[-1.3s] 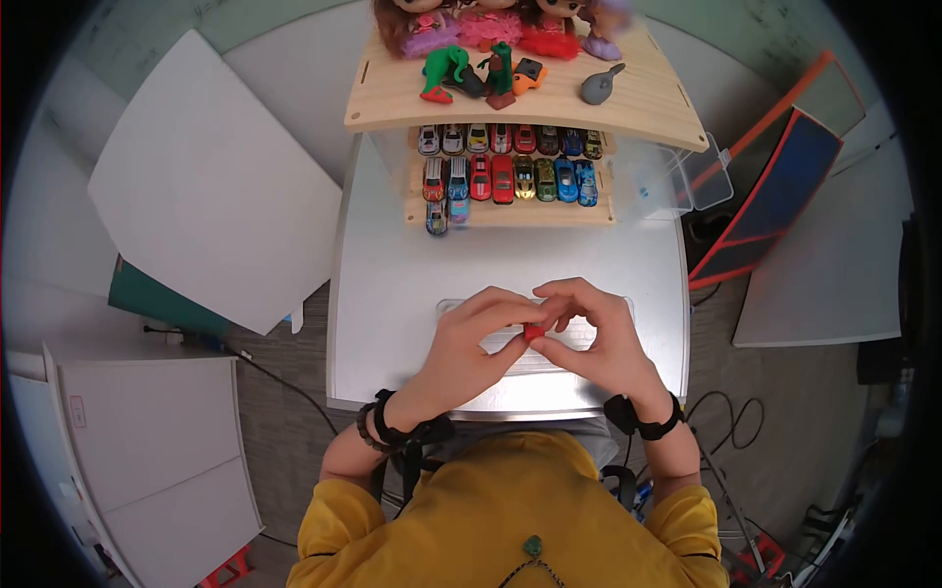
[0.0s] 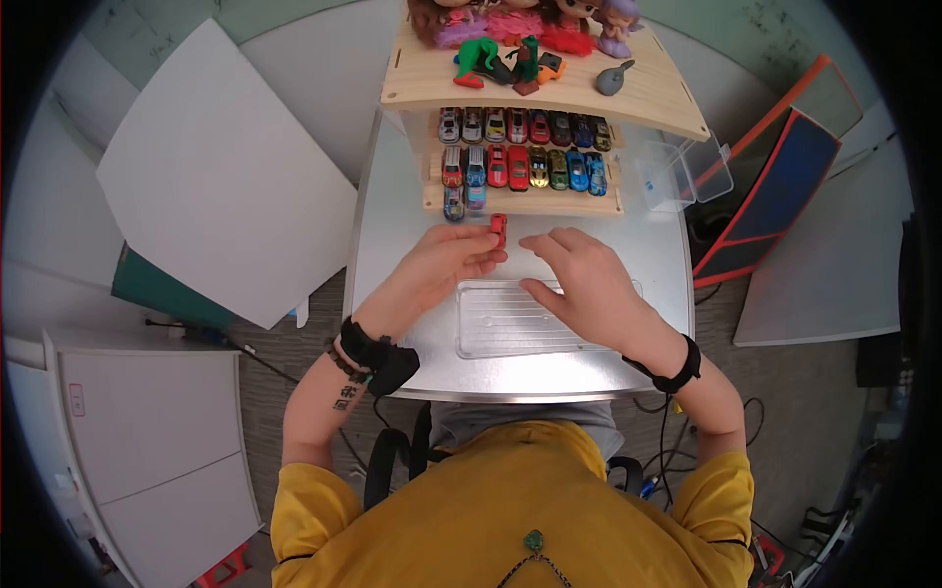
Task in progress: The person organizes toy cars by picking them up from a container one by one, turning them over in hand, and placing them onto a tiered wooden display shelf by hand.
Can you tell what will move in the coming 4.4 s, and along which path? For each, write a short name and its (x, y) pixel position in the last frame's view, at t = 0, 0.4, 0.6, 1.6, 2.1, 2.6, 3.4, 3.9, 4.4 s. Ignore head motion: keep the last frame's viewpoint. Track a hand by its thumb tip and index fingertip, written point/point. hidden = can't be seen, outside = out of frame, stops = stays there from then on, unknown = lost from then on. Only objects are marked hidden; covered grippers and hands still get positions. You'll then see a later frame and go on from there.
small red toy car: (497, 229) (500, 218) (502, 217) (497, 222) (504, 224) (503, 225) (513, 231) (509, 214) (501, 216)
left hand: (493, 235)/(501, 236) (498, 225)/(504, 227) (501, 225)/(505, 227) (498, 237)/(496, 238) (497, 238)/(504, 223) (494, 234)/(501, 218) (512, 246)/(505, 223) (510, 222)/(492, 203) (338, 140)/(354, 149)
right hand: (534, 282)/(534, 247) (582, 313)/(585, 281) (584, 313)/(588, 283) unknown

